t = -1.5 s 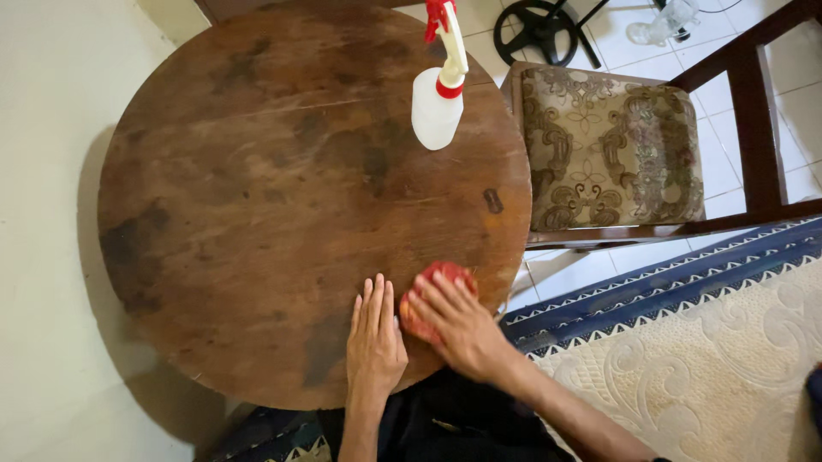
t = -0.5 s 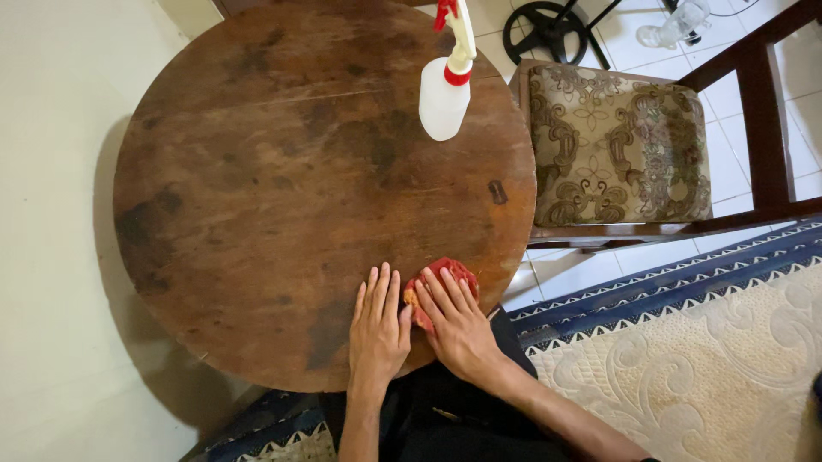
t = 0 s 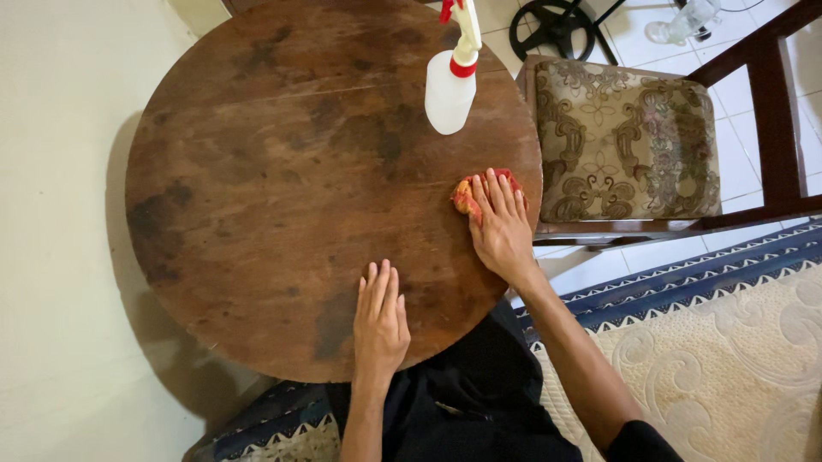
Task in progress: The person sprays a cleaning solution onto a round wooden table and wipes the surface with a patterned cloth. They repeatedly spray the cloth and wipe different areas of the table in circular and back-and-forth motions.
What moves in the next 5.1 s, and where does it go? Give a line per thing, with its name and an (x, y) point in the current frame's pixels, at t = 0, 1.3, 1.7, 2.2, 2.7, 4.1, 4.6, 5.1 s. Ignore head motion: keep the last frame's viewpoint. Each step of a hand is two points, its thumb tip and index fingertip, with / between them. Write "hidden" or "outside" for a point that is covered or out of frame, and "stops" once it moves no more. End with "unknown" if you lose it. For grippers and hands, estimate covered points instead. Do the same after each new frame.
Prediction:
red and orange patterned cloth: (488, 196) (505, 202) (475, 263) (524, 167) (487, 270) (498, 215) (496, 164) (461, 259)
left hand: (401, 295)/(392, 267) (394, 301)/(392, 269) (401, 304)/(393, 271) (400, 301)/(393, 270) (404, 301)/(394, 268) (421, 278)/(404, 244) (412, 280)/(400, 248) (407, 285)/(401, 250)
right hand: (472, 214)/(477, 176) (487, 223)/(494, 182) (469, 292)/(471, 245) (505, 193)/(522, 149) (469, 306)/(481, 249) (483, 247)/(486, 198) (478, 192)/(485, 148) (449, 296)/(442, 245)

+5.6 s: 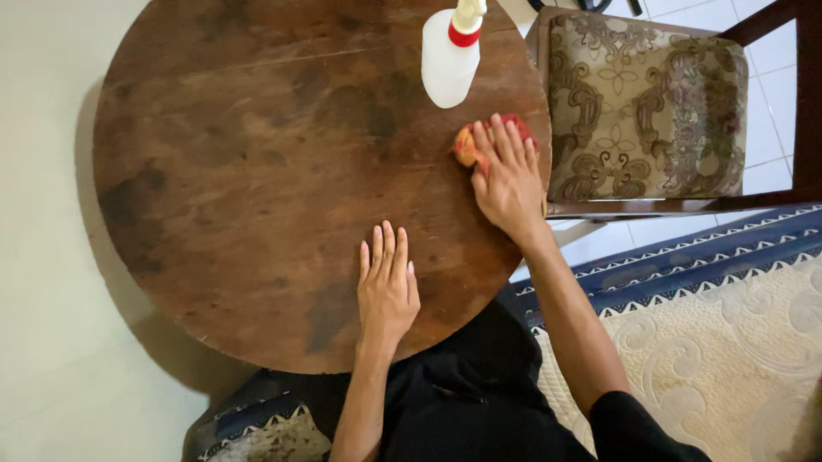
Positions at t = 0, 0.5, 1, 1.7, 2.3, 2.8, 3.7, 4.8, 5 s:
red and orange patterned cloth: (495, 144) (440, 243) (471, 155) (419, 225) (473, 144) (395, 215) (391, 232) (398, 303) (409, 251)
left hand: (409, 264)/(399, 230) (396, 259)/(396, 233) (396, 263)/(392, 235) (395, 264)/(387, 234) (398, 263)/(387, 232) (384, 268)/(377, 238) (348, 286)/(342, 252) (357, 291)/(351, 258) (358, 293)/(352, 259)
right hand: (479, 175)/(477, 125) (436, 281)/(412, 237) (470, 172)/(477, 129) (426, 260)/(402, 223) (459, 173)/(468, 121) (392, 246)/(377, 218) (401, 261)/(375, 228) (401, 338)/(373, 295) (416, 274)/(391, 240)

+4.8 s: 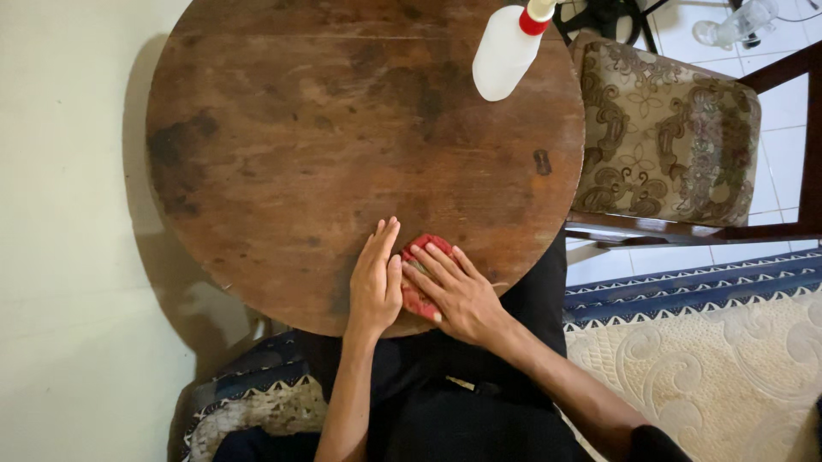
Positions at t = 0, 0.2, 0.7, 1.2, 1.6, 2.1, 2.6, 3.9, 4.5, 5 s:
red and orange patterned cloth: (429, 275) (447, 225) (442, 217) (509, 154) (436, 218) (496, 148) (443, 223) (430, 224) (472, 175) (450, 233)
right hand: (425, 310)/(407, 262) (448, 250)/(434, 211) (440, 249)/(428, 207) (504, 178)/(507, 136) (435, 251)/(429, 201) (489, 179)/(486, 135) (441, 253)/(428, 209) (439, 259)/(418, 211) (471, 208)/(460, 159) (448, 270)/(436, 215)

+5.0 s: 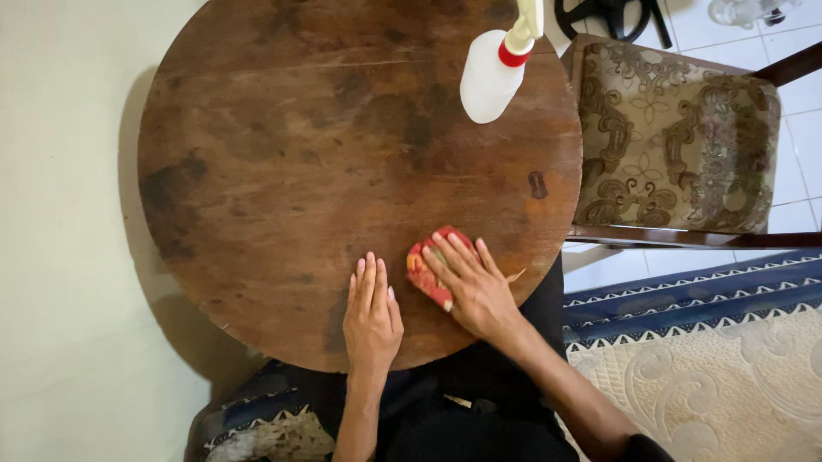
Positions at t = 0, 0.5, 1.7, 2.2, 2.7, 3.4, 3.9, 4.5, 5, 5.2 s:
red and orange patterned cloth: (441, 264) (470, 183) (447, 218) (428, 251) (445, 220) (468, 185) (422, 275) (457, 200) (404, 250) (436, 188)
left hand: (389, 289)/(377, 260) (389, 288)/(378, 259) (386, 289)/(375, 258) (390, 288)/(377, 259) (396, 288)/(376, 255) (405, 297)/(375, 254) (394, 288)/(380, 254) (399, 291)/(371, 254) (369, 275)/(359, 235) (375, 268)/(363, 235)
right hand: (442, 302)/(426, 248) (463, 213)/(461, 165) (448, 250)/(439, 204) (434, 280)/(413, 239) (440, 252)/(429, 207) (471, 218)/(457, 172) (434, 313)/(398, 271) (449, 233)/(442, 187) (406, 284)/(385, 238) (437, 215)/(431, 169)

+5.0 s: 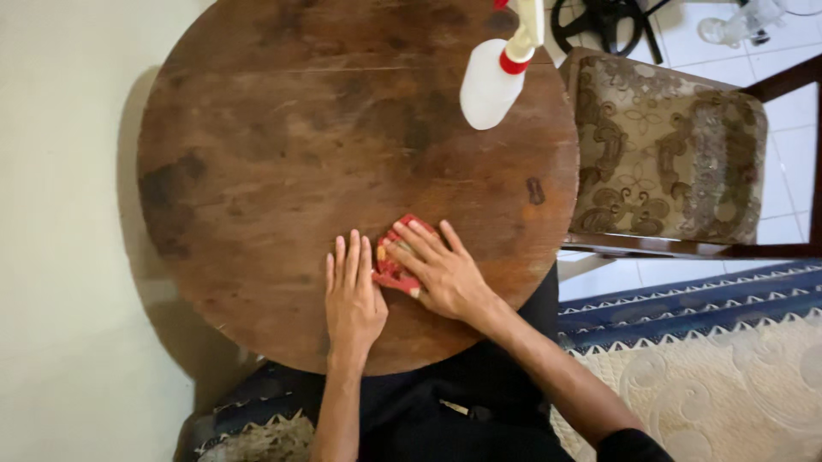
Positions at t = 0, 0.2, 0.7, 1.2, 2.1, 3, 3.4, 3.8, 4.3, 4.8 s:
red and orange patterned cloth: (406, 254) (439, 193) (412, 247) (456, 172) (431, 235) (417, 277) (462, 210) (417, 291) (430, 271) (468, 240)
left hand: (371, 278)/(362, 239) (377, 271)/(366, 238) (375, 269)/(365, 239) (383, 273)/(370, 239) (381, 269)/(372, 238) stops
right hand: (408, 287)/(388, 241) (439, 220)/(434, 174) (413, 284)/(393, 240) (452, 202)/(444, 157) (432, 265)/(414, 225) (420, 313)/(397, 269) (459, 242)/(449, 197) (410, 321)/(397, 275) (432, 301)/(417, 260) (458, 272)/(455, 226)

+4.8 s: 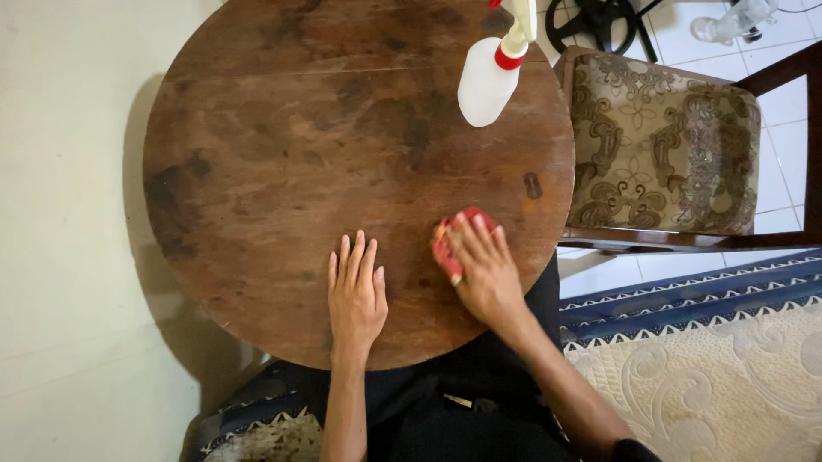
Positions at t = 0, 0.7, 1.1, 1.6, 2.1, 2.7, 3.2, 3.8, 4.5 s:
red and orange patterned cloth: (464, 241) (486, 227) (406, 334) (466, 237) (409, 327) (430, 256) (442, 232) (413, 231) (411, 178)
left hand: (379, 268)/(371, 240) (389, 277)/(378, 242) (384, 282)/(382, 251) (383, 280)/(379, 250) (365, 274)/(369, 252) (358, 278)/(364, 254) (369, 280)/(365, 253) (390, 289)/(348, 244) (370, 287)/(356, 251)
right hand: (455, 273)/(451, 228) (480, 253)/(480, 212) (408, 366)/(391, 324) (459, 264)/(461, 217) (422, 355)/(390, 320) (431, 290)/(415, 249) (448, 262)/(425, 221) (420, 265)/(394, 227) (414, 210)/(397, 171)

